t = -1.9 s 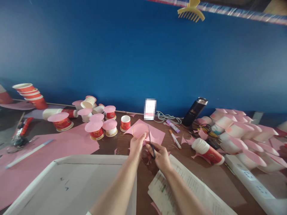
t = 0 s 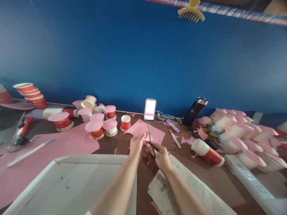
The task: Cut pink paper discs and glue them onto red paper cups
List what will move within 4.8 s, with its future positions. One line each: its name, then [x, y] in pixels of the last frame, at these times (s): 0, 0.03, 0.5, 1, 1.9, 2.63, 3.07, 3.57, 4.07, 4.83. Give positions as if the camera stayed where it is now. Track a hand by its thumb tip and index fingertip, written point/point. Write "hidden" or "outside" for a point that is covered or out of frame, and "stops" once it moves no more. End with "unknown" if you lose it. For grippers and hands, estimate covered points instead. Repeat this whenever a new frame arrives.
black-handled scissors: [151, 143] [151, 143] [150, 144] [151, 144] [150, 144] [151, 144] [151, 144] [151, 144] [151, 145] [156, 140]
pink paper disc: hidden hidden [140, 130] [141, 130] [140, 130] [141, 131] [141, 131] [141, 131] [141, 131] [135, 123]
right hand: [147, 146]/[145, 142] [147, 146]/[145, 142] [146, 146]/[144, 142] [147, 145]/[145, 142] [146, 146]/[144, 142] [147, 145]/[145, 142] [147, 146]/[145, 142] [147, 146]/[145, 142] [146, 146]/[145, 142] [152, 140]/[150, 138]

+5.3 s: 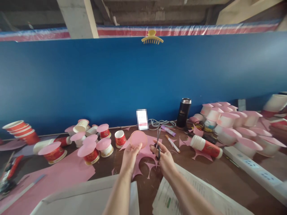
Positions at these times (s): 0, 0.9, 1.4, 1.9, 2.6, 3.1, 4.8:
black-handled scissors: [157, 145] [152, 151] [152, 149] [154, 148] [146, 156] stops
pink paper disc: [132, 143] [143, 155] [140, 151] [139, 148] [133, 144] stops
right hand: [151, 148]/[153, 141] [146, 155]/[145, 149] [147, 154]/[147, 148] [148, 152]/[147, 146] [142, 159]/[140, 152] stops

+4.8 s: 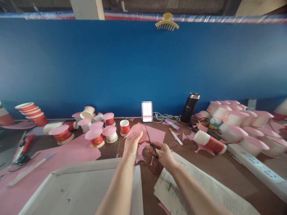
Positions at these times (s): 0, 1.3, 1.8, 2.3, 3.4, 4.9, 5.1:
right hand: [147, 145]/[144, 141] [149, 143]/[147, 139] [150, 142]/[148, 139] [149, 142]/[147, 141] [148, 142]/[146, 141] [144, 148]/[142, 149] [144, 148]/[142, 149]

